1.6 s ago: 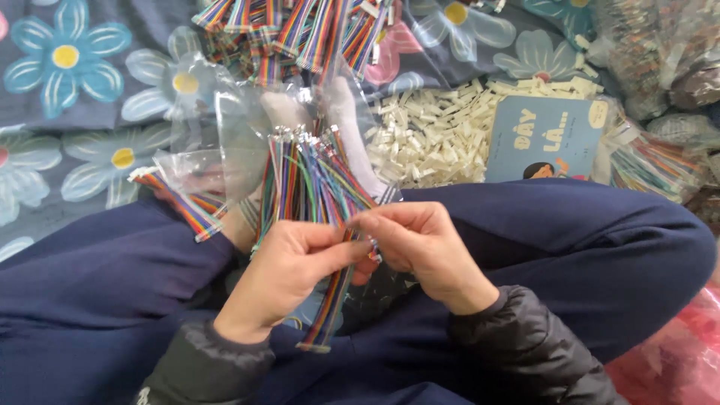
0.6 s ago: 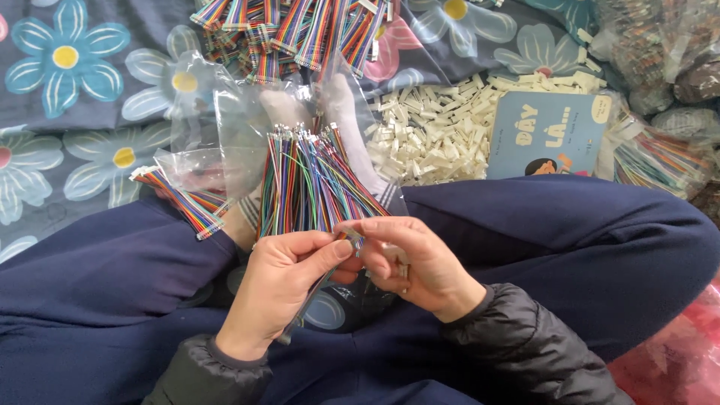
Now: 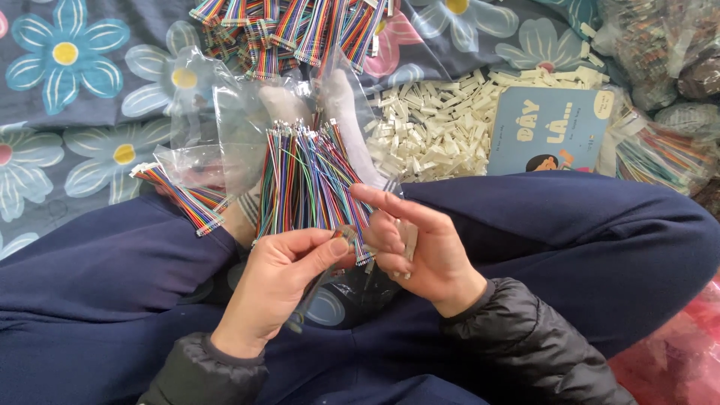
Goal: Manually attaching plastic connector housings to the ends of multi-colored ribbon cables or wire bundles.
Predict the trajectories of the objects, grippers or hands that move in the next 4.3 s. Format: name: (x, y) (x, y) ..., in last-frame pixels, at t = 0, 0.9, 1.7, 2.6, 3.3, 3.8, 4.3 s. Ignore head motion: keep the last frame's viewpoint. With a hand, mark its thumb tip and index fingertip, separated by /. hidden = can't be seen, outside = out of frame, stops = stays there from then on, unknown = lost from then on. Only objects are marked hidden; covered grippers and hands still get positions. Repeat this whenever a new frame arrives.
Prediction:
rainbow ribbon cable: (317, 281) (311, 285) (308, 284) (304, 290) (298, 296) (296, 294) (291, 292)
white connector housing: hidden (359, 232) (369, 234) (367, 229) (361, 251) (358, 250) (353, 254)
left hand: (340, 248)/(354, 246) (346, 250)/(360, 251) (339, 262)/(346, 266) (338, 257)/(347, 255) (345, 270)/(353, 277) (342, 270)/(344, 280) (338, 271)/(340, 280)
right hand: (392, 201)/(356, 191) (362, 232)/(347, 232) (380, 229)/(371, 227) (376, 229)/(369, 223) (375, 248)/(367, 243) (370, 251)/(362, 245) (364, 258)/(357, 251)

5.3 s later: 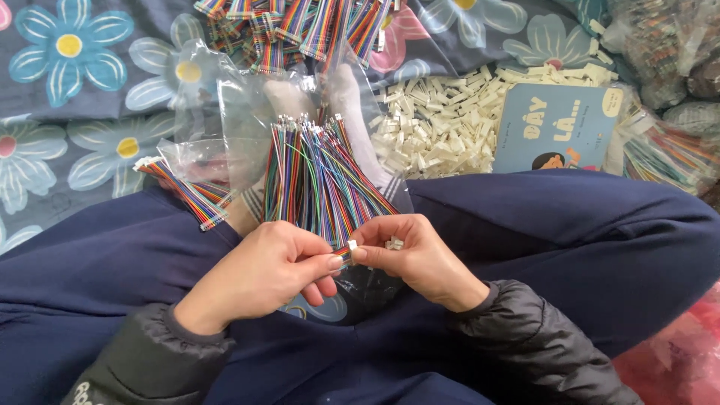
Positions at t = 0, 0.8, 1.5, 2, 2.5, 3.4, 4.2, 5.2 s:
rainbow ribbon cable: (306, 272) (309, 261) (314, 260) (173, 209) (161, 190) stops
rainbow ribbon cable: hidden hidden hidden hidden (352, 207) (299, 191) (323, 277) (339, 290)
white connector housing: (352, 249) (351, 245) (350, 241) (168, 137) hidden hidden hidden hidden
left hand: (328, 266)/(336, 291) (335, 263)/(337, 286) (339, 258)/(333, 272) (185, 205)/(174, 164) (331, 242)/(350, 224) (304, 185)/(321, 181) (343, 228)/(351, 244) (366, 245)/(379, 251)
right hand: (351, 253)/(352, 249) (355, 250)/(355, 248) (358, 246)/(352, 244) (400, 204)/(402, 203) (381, 245)/(382, 251) (350, 254)/(345, 268) (369, 221)/(350, 220) (366, 225)/(355, 230)

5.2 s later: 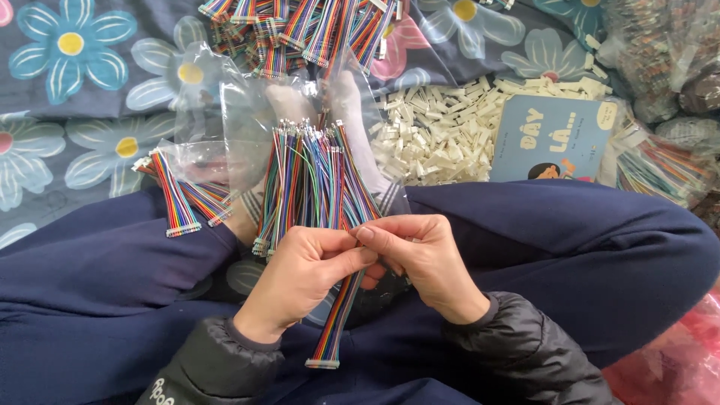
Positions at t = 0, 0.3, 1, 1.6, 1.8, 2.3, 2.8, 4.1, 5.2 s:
rainbow ribbon cable: (342, 299) (332, 284) (305, 300) (297, 296) (298, 294) (294, 291) (297, 291) (310, 264) (299, 265)
white connector housing: hidden hidden (350, 246) (362, 257) (361, 257) (358, 256) (355, 259) (355, 245) (364, 228)
left hand: (370, 255)/(381, 262) (358, 239)/(370, 243) (349, 267)/(359, 277) (345, 275)/(348, 288) (347, 275)/(346, 288) (341, 276)/(341, 287) (340, 275)/(341, 286) (340, 259)/(332, 272) (349, 256)/(340, 256)
right hand: (369, 236)/(358, 240) (392, 208)/(372, 200) (365, 255)/(349, 244) (375, 260)/(365, 254) (375, 262)/(364, 254) (369, 265)/(361, 257) (365, 265)/(363, 259) (363, 249)/(357, 245) (372, 231)/(368, 228)

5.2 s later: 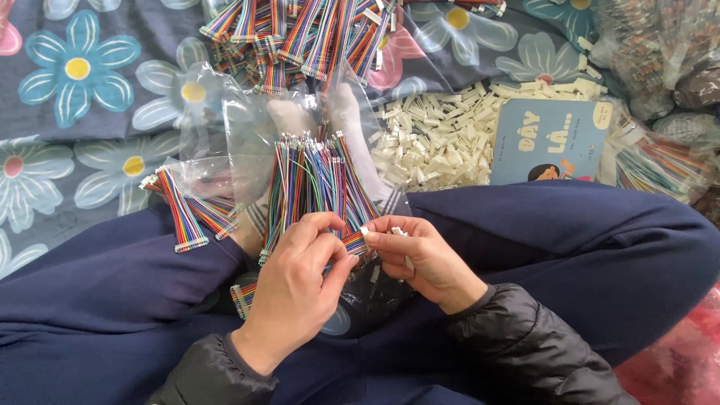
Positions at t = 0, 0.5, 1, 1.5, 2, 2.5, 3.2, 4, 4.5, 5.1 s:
rainbow ribbon cable: (298, 270) (298, 265) (298, 273) (201, 206) (188, 197) stops
rainbow ribbon cable: hidden hidden hidden hidden (327, 212) (328, 202) (299, 225) (341, 302) (337, 313) (320, 307)
left hand: (351, 262)/(342, 263) (345, 256)/(338, 259) (352, 263)/(343, 267) (237, 218)/(225, 209) (344, 240)/(337, 253) (356, 251)/(371, 251) (257, 177)/(280, 174) (359, 265)/(367, 273) (361, 263)/(372, 264) (351, 275)/(362, 285)
right hand: (374, 238)/(370, 235) (371, 244)/(368, 239) (368, 246)/(365, 242) (349, 276)/(356, 294) (356, 270)/(361, 300) (356, 261)/(370, 290) (352, 286)/(345, 299) (373, 235)/(355, 243) (365, 236)/(348, 251) (372, 247)/(351, 228)

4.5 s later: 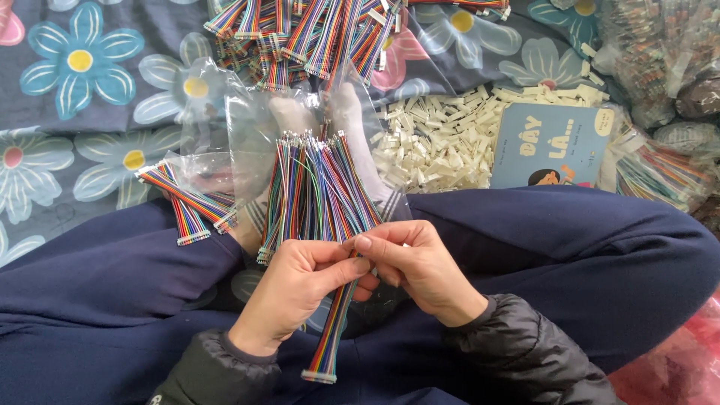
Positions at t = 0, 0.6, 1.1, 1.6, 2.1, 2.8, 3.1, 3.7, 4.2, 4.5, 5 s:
rainbow ribbon cable: (336, 314) (319, 307) (342, 315) (323, 299) (315, 292) (302, 300) (301, 296) stops
white connector housing: hidden hidden (377, 213) (366, 232) (366, 241) (365, 255) (362, 261) (363, 261) (360, 262) stops
left hand: (362, 264)/(373, 265) (352, 276)/(362, 286) (378, 289)/(387, 296) (360, 268)/(369, 277) (351, 269)/(363, 278) (346, 282)/(348, 296) (348, 282)/(349, 292) (348, 279)/(348, 292) (344, 280)/(343, 293) stops
right hand: (367, 237)/(349, 251) (373, 247)/(351, 227) (380, 221)/(365, 213) (374, 237)/(356, 203) (357, 257)/(340, 258) (374, 259)/(363, 255) (375, 265)/(362, 259) (374, 262)/(361, 256) (369, 265)/(360, 257) (363, 268)/(360, 260) (363, 271)/(359, 263)

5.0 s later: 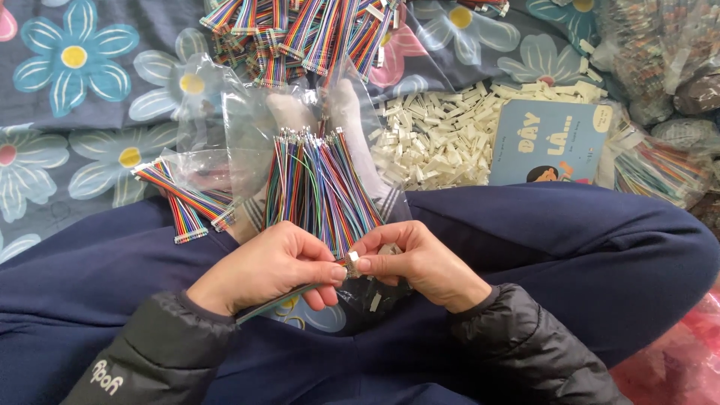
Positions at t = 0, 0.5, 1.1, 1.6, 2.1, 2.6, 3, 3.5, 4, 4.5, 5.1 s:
rainbow ribbon cable: (292, 292) (294, 292) (296, 287) (297, 271) (299, 271) (309, 265) (199, 211) (209, 214) stops
rainbow ribbon cable: hidden hidden hidden hidden hidden hidden hidden (336, 208) (329, 191) (308, 195) (330, 288)
white connector housing: (353, 260) (349, 258) (350, 259) (351, 246) (353, 247) (353, 240) (193, 158) hidden hidden hidden hidden
left hand: (337, 278)/(337, 289) (337, 274)/(339, 285) (331, 272)/(336, 296) (333, 270)/(329, 288) (338, 266)/(339, 285) (325, 257)/(326, 263) (214, 206)/(167, 169) (350, 241)/(367, 236) (358, 240)/(376, 235) (305, 189)/(326, 190) (360, 243)/(377, 233)
right hand: (360, 265)/(357, 257) (353, 263)/(352, 257) (348, 266)/(350, 261) (350, 251)/(351, 246) (357, 252)/(356, 249) (367, 241)/(359, 245) (366, 240)/(391, 230) (372, 248)/(367, 266) (360, 254)/(365, 277) (347, 266)/(339, 282) (367, 211)/(346, 233)

